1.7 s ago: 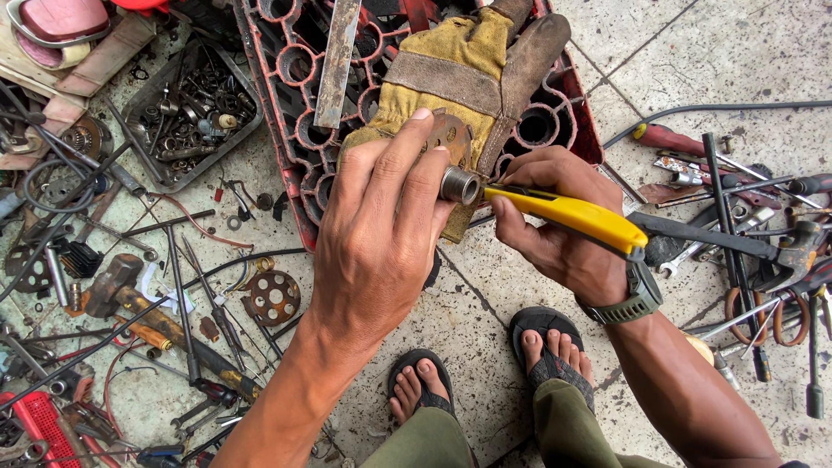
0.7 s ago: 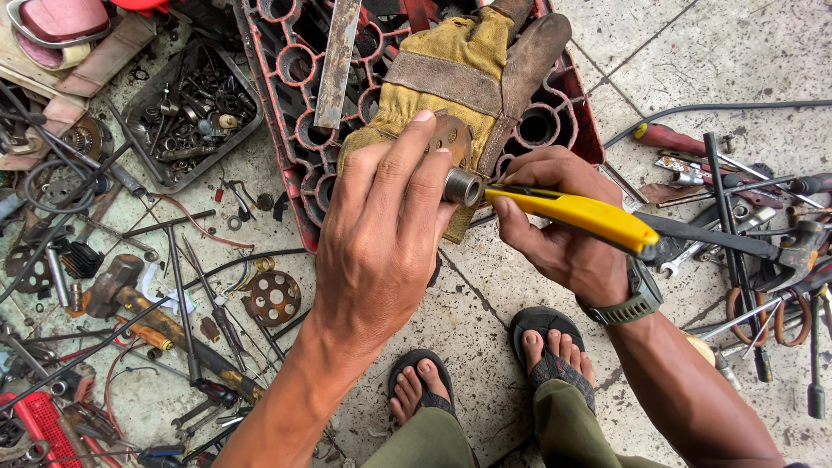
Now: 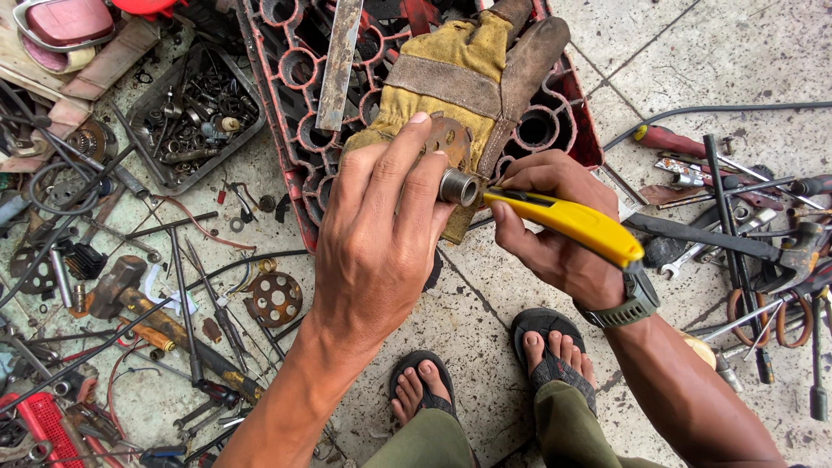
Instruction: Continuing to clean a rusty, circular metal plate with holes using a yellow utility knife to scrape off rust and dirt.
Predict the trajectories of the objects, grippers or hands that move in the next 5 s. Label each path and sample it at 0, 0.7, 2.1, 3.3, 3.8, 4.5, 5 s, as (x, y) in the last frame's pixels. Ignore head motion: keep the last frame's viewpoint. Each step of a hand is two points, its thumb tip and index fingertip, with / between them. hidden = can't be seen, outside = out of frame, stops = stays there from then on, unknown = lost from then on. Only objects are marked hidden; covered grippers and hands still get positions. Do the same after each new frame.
yellow utility knife: (567, 221) (592, 209) (558, 221) stops
left hand: (457, 184)/(437, 154) (439, 187)/(445, 157) (444, 187)/(442, 85) (446, 186)/(440, 84) (450, 188)/(448, 85) (444, 186)/(442, 83) (443, 186)/(438, 81)
right hand: (492, 203)/(510, 189) (520, 182)/(536, 165) (490, 199)/(504, 181) (490, 195)/(507, 179) (488, 196)/(505, 181) (485, 192)/(505, 177) (491, 190)/(511, 175)

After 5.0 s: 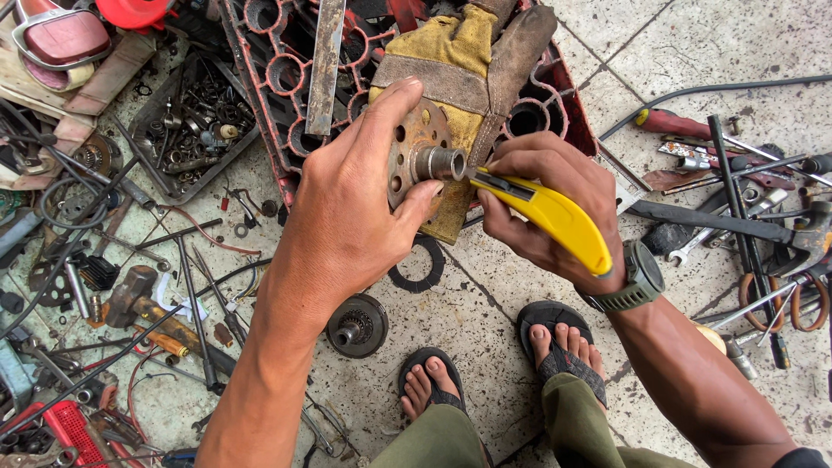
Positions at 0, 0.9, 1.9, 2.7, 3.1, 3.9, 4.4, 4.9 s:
rusty round metal plate with holes and shaft: (417, 157) (415, 159) (385, 159) (383, 158) (383, 161) (408, 180) stops
yellow utility knife: (547, 212) (574, 198) (520, 206) (514, 200) (514, 201) (538, 241) (523, 253) (507, 255)
left hand: (429, 188)/(415, 85) (426, 189)/(411, 84) (385, 183)/(368, 99) (383, 183)/(363, 97) (384, 186)/(363, 97) (403, 199)/(391, 109) (402, 201)/(388, 116) (407, 205)/(389, 122)
right hand: (477, 191)/(496, 175) (500, 173)/(520, 157) (456, 183)/(473, 160) (453, 177)/(466, 154) (454, 174)/(469, 153) (482, 210)/(504, 197) (477, 222)/(505, 209) (470, 220)/(499, 212)

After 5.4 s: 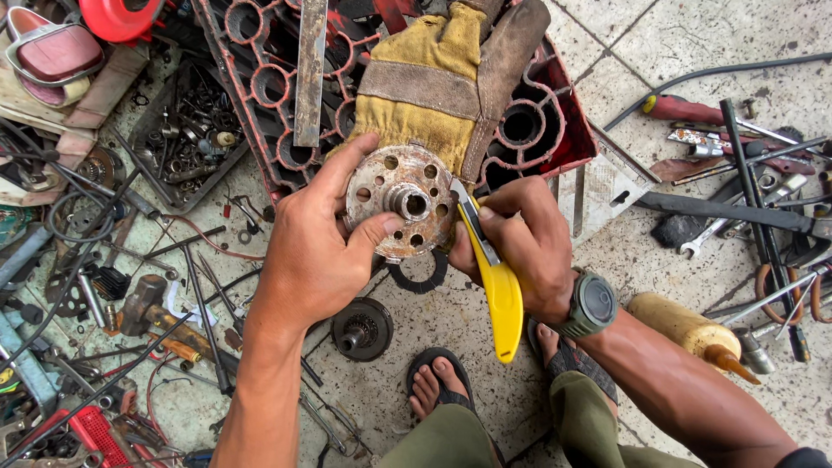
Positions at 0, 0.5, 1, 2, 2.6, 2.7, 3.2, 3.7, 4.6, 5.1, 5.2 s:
yellow utility knife: (495, 269) (484, 275) (482, 275) (478, 278) (474, 277) (479, 289) stops
right hand: (457, 230)/(488, 224) (453, 229)/(484, 232) (452, 232)/(482, 230) (450, 237)/(477, 234) (445, 232)/(477, 234) (450, 247)/(480, 242) (451, 246)/(483, 246) (455, 245)/(485, 248) (450, 242)/(480, 241) (453, 243)/(482, 245) (455, 243)/(485, 248)

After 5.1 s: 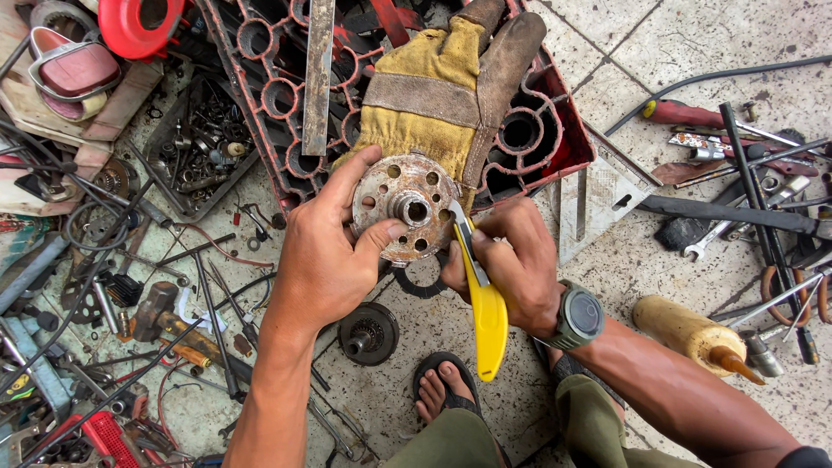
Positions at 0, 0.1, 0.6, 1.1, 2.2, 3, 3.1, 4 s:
rusty round metal plate with holes and shaft: (404, 207) (406, 208) (405, 207) (406, 206) (404, 207) (405, 208) (406, 208) (408, 188)
yellow utility knife: (482, 287) (485, 288) (480, 287) (481, 287) (481, 281) (482, 278) (477, 267) (539, 246)
left hand: (395, 226)/(379, 151) (398, 225)/(378, 149) (398, 225)/(381, 150) (399, 225)/(383, 151) (396, 223)/(376, 148) (395, 228)/(381, 152) (396, 229)/(380, 151) (439, 242)/(396, 156)
right hand: (454, 245)/(483, 247) (457, 245)/(485, 249) (452, 246)/(481, 244) (453, 245)/(484, 247) (450, 237)/(480, 241) (452, 235)/(483, 239) (444, 224)/(479, 227) (489, 225)/(506, 196)

